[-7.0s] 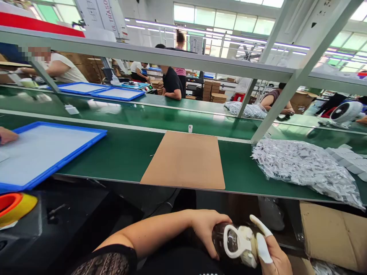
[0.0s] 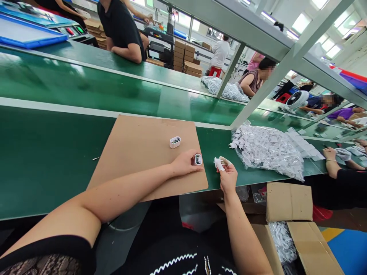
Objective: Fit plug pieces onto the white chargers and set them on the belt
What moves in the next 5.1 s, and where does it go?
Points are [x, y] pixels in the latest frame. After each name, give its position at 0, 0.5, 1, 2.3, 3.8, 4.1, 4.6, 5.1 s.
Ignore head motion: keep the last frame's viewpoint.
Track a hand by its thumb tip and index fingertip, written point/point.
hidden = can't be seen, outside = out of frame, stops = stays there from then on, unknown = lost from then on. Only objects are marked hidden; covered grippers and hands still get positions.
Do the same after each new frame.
white charger: [198, 160] [198, 160] [198, 161] [200, 162] [204, 161] [203, 162] [192, 126] [171, 110]
white plug piece: [218, 163] [217, 164] [206, 161] [204, 161] [206, 160] hidden hidden hidden
left hand: [204, 169]/[201, 160] [204, 171]/[200, 160] [200, 170]/[205, 156] [203, 166]/[197, 166] [205, 168]/[203, 163] [204, 168]/[204, 161] [197, 131]/[193, 126] [178, 110]/[167, 103]
right hand: [217, 162]/[220, 157] [214, 162]/[217, 158] [205, 160]/[208, 154] [207, 160]/[202, 158] [206, 160]/[203, 158] [219, 147]/[217, 145] [229, 145]/[233, 141] [230, 145]/[231, 141]

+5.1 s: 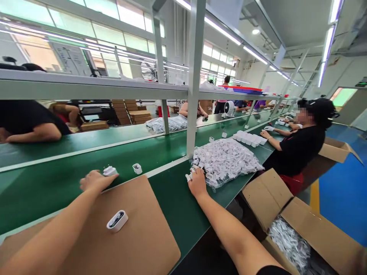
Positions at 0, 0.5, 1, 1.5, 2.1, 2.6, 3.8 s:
white charger: [110, 173] [81, 182] stops
white charger: [137, 168] [129, 174] [132, 257] [132, 248] [134, 244] [131, 243] [139, 233]
white plug piece: [189, 177] [189, 174] [190, 175] [179, 207] [179, 207] [148, 227] [150, 223]
left hand: [115, 171]/[98, 170] [136, 175]/[136, 171] [160, 228]/[156, 222] [159, 234]/[155, 220] [156, 234]/[154, 222] [154, 233]/[148, 233] [154, 233]/[148, 235]
right hand: [189, 175]/[189, 170] [195, 178]/[190, 176] [191, 174]/[188, 172] [176, 206]/[180, 195] [175, 207]/[178, 202] [144, 225]/[143, 223] [159, 218]/[153, 224]

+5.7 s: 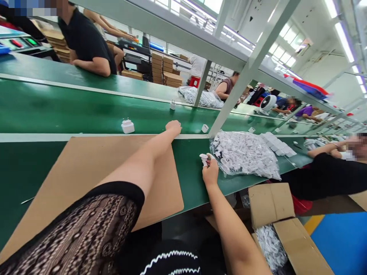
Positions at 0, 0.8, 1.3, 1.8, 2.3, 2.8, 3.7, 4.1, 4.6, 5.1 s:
white charger: [178, 128] [162, 180] [155, 179] [151, 181] [158, 180] [151, 128] [24, 121] stops
white charger: [205, 128] [205, 128] [205, 128] [205, 128] [205, 128] [205, 128] [159, 127] [173, 183] [173, 180] [169, 181]
white plug piece: [204, 159] [188, 176] [169, 174] [169, 174] [170, 173] hidden hidden hidden hidden hidden
white plug piece: hidden hidden hidden hidden hidden hidden [212, 158] [196, 185] [187, 183] [177, 179]
left hand: [189, 130]/[183, 127] [169, 180]/[170, 170] [170, 180]/[164, 179] [169, 180]/[164, 181] [170, 181]/[168, 178] [157, 133]/[155, 127] [163, 132]/[163, 127] [176, 189]/[173, 181] [174, 188]/[172, 185] [175, 187]/[168, 187]
right hand: [207, 163]/[206, 155] [188, 178]/[188, 170] [169, 173]/[168, 168] [173, 172]/[168, 169] [171, 173]/[168, 169] [212, 155]/[215, 151] [211, 153]/[214, 154] [191, 189]/[197, 170] [183, 187]/[187, 176] [185, 179]/[176, 179]

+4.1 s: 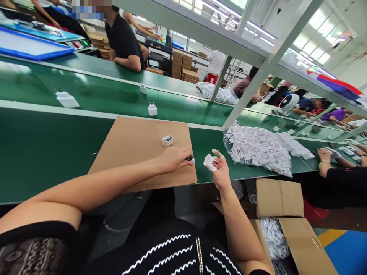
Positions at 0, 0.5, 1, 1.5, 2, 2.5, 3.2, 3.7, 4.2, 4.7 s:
white charger: [190, 160] [185, 158] [176, 156] [173, 155] [176, 154] [183, 126] [95, 96] stops
white charger: hidden hidden hidden [210, 118] [210, 118] [210, 118] [210, 118] [201, 134] [190, 154] [182, 153]
white plug piece: [210, 162] [203, 160] [194, 158] [192, 157] [191, 158] hidden hidden hidden hidden hidden
white plug piece: hidden hidden hidden hidden hidden hidden [228, 147] [225, 146] [216, 145] [195, 153]
left hand: [193, 164]/[191, 158] [191, 165]/[188, 162] [191, 163]/[186, 163] [191, 163]/[185, 164] [191, 163]/[185, 163] [188, 134]/[186, 133] [181, 115]/[162, 98] [208, 119]/[204, 118] [188, 156]/[194, 153] [188, 159]/[186, 156]
right hand: [206, 164]/[211, 151] [200, 162]/[202, 155] [200, 158]/[193, 158] [199, 157]/[194, 160] [198, 159]/[193, 160] [230, 148]/[234, 147] [228, 151]/[228, 147] [227, 149]/[225, 145] [216, 143]/[216, 140] [193, 151]/[194, 148]

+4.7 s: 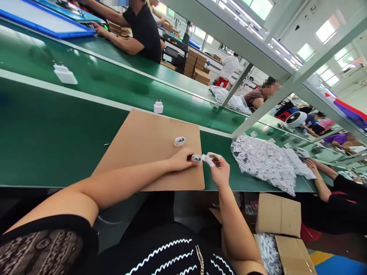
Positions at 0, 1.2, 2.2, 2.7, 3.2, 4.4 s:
white charger: [179, 141] [179, 141] [179, 141] [179, 141] [179, 141] [195, 157]
white charger: [196, 158] [191, 153] [208, 123] [187, 112] [136, 94] [136, 94]
white plug piece: [208, 160] [198, 157] hidden hidden hidden hidden
white plug piece: hidden hidden hidden [231, 152] [229, 150] [200, 157]
left hand: [198, 164]/[195, 160] [198, 163]/[194, 161] [196, 127]/[192, 121] [182, 113]/[177, 111] [186, 131]/[179, 122] [198, 162]/[195, 160]
right hand: [206, 158]/[207, 154] [201, 158]/[197, 152] [233, 154]/[235, 147] [230, 155]/[229, 150] [229, 147]/[230, 146] [206, 160]/[197, 154]

